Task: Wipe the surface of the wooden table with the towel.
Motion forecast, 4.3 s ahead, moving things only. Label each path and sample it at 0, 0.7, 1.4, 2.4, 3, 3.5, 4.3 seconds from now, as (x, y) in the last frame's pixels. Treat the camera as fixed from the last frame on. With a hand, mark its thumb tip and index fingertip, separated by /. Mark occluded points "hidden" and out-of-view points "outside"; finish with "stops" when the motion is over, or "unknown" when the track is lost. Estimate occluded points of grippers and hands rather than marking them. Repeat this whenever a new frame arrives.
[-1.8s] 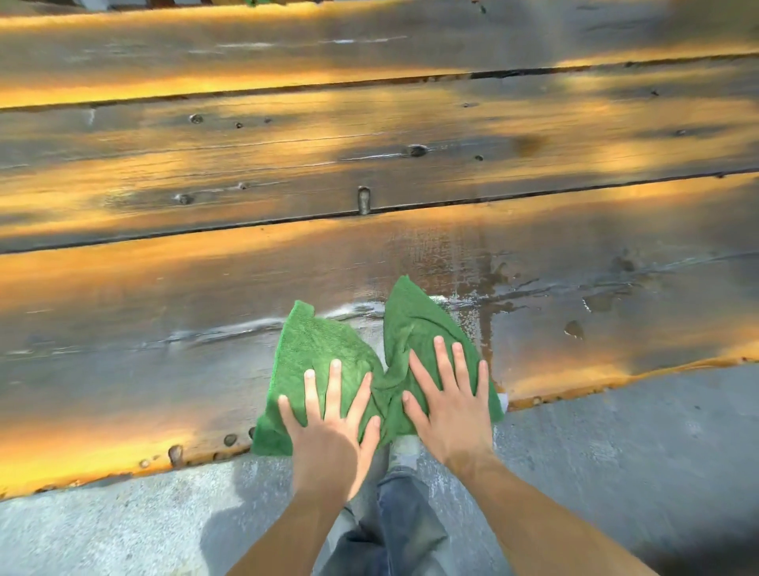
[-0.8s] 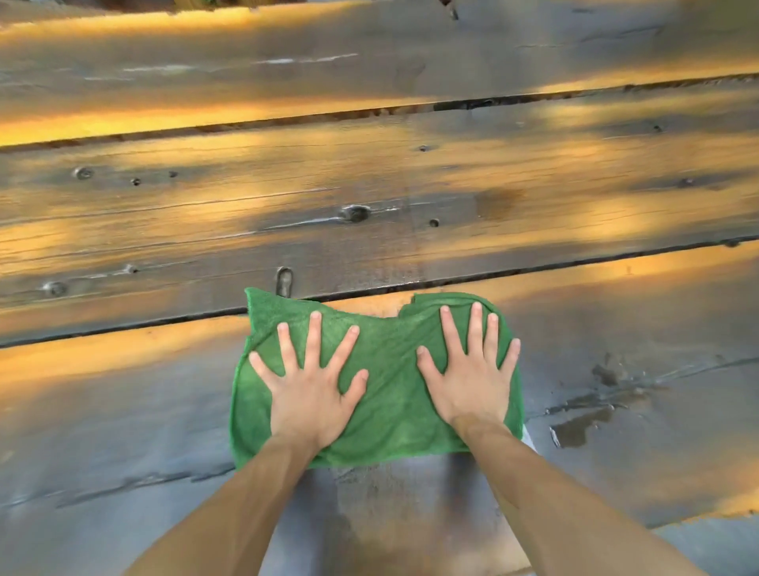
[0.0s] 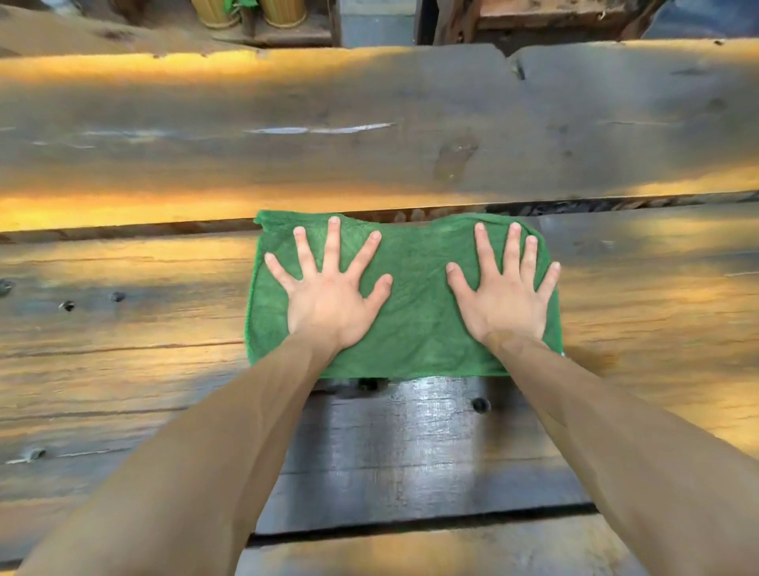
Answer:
green towel: (406, 297) (409, 112) (408, 129) outside outside outside (504, 423)
left hand: (387, 274)/(373, 230) (393, 85)/(382, 59) (384, 114)/(375, 88) outside/(348, 536) outside outside (486, 394)/(455, 342)
right hand: (454, 267)/(485, 228) (445, 87)/(468, 60) (443, 109)/(455, 85) outside/(493, 526) outside outside (554, 377)/(572, 323)

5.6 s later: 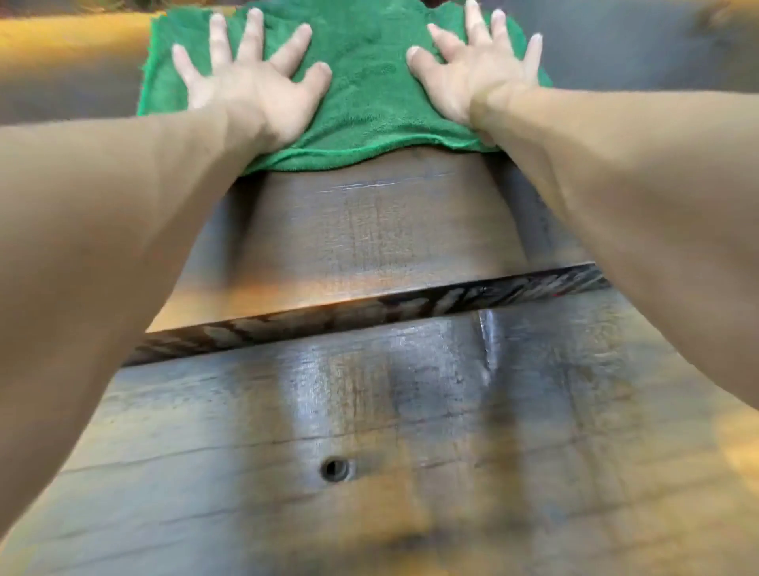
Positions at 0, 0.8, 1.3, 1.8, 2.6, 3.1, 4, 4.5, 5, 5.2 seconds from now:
green towel: (351, 78) outside outside hidden outside outside (573, 110) (558, 37) (605, 120) (645, 172)
left hand: (320, 71)/(299, 30) outside unknown
right hand: (416, 55)/(433, 26) outside outside unknown

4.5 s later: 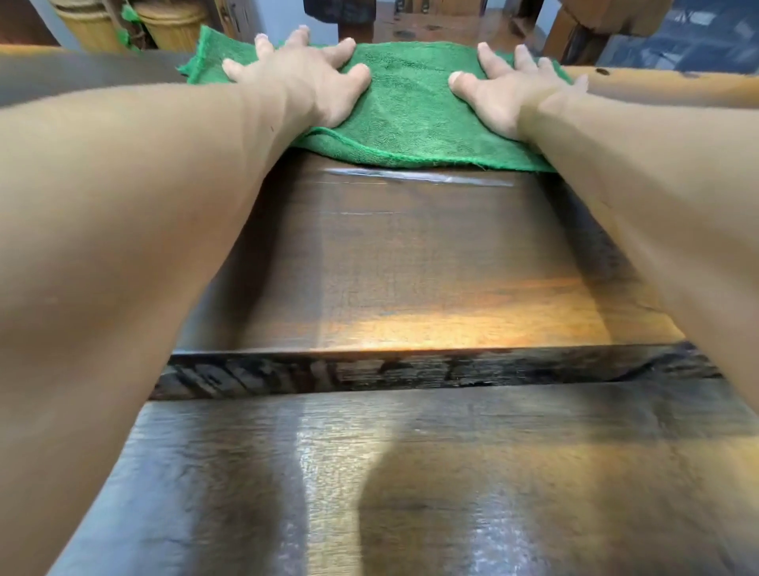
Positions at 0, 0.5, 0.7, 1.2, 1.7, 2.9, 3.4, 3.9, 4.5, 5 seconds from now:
green towel: (397, 104) (404, 183) (405, 240) outside hidden hidden hidden outside (619, 198) (576, 111)
left hand: (359, 77)/(347, 54) (368, 172)/(348, 125) (367, 263)/(345, 193) unknown
right hand: (458, 81)/(486, 52) (462, 158)/(492, 122) (474, 241)/(507, 182) outside unknown

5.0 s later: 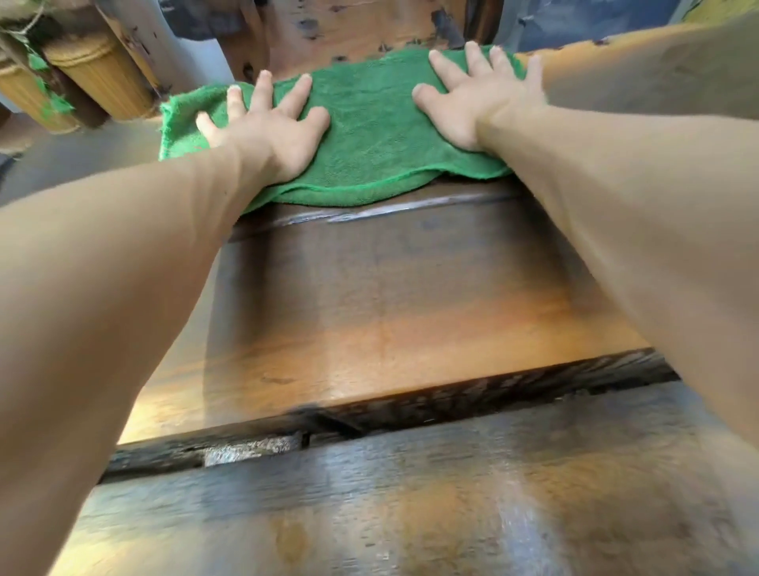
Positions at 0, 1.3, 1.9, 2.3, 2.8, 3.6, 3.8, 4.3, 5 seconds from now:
green towel: (362, 126) hidden hidden hidden hidden hidden hidden outside (624, 212)

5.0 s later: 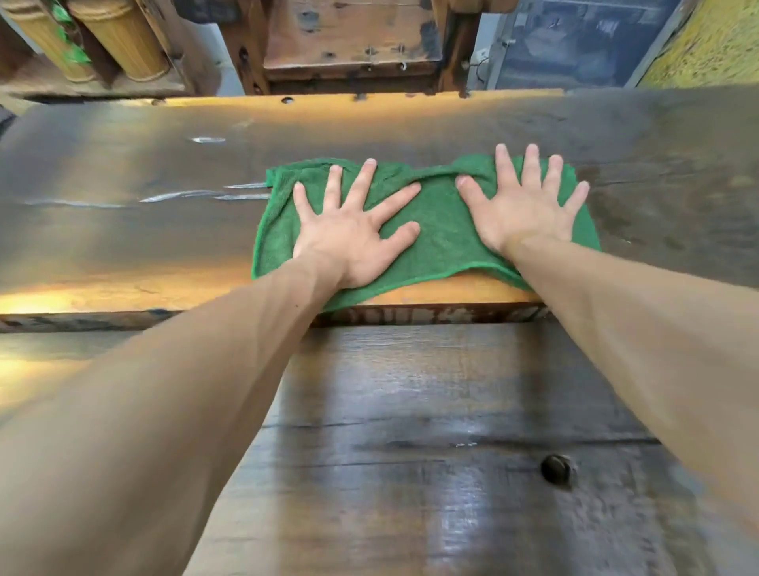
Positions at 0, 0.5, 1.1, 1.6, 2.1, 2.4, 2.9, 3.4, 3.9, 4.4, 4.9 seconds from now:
green towel: (429, 226) (447, 114) (483, 384) outside outside hidden hidden outside outside (563, 301) (548, 106)
left hand: (418, 218)/(417, 177) (436, 116)/(436, 91) (496, 415)/(489, 335) outside outside unknown
right hand: (467, 175)/(506, 147) (478, 99)/(508, 66) (514, 361)/(544, 286) outside outside unknown

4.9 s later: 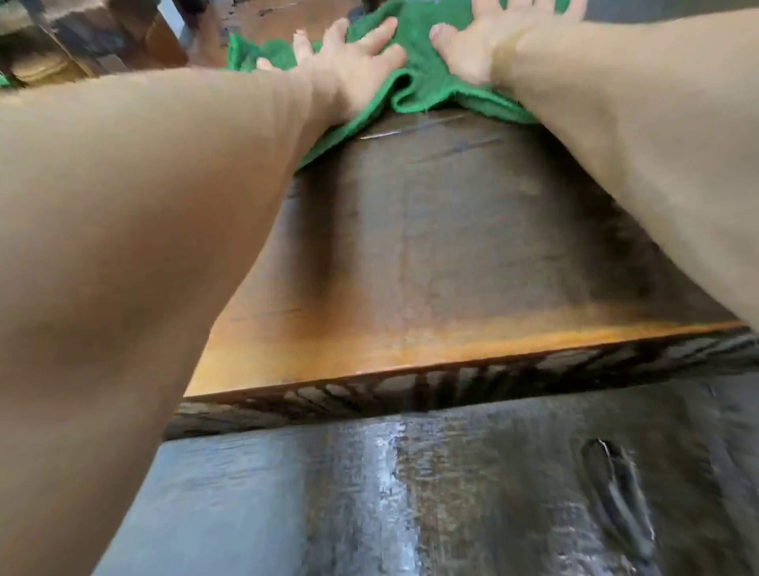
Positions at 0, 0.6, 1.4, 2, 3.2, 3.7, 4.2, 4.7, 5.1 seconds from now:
green towel: (413, 57) (463, 250) hidden hidden hidden (716, 342) (618, 68) (636, 28) outside
left hand: (391, 92)/(393, 66) (479, 284)/(462, 198) unknown
right hand: (442, 45)/outside (503, 229)/(506, 156) unknown

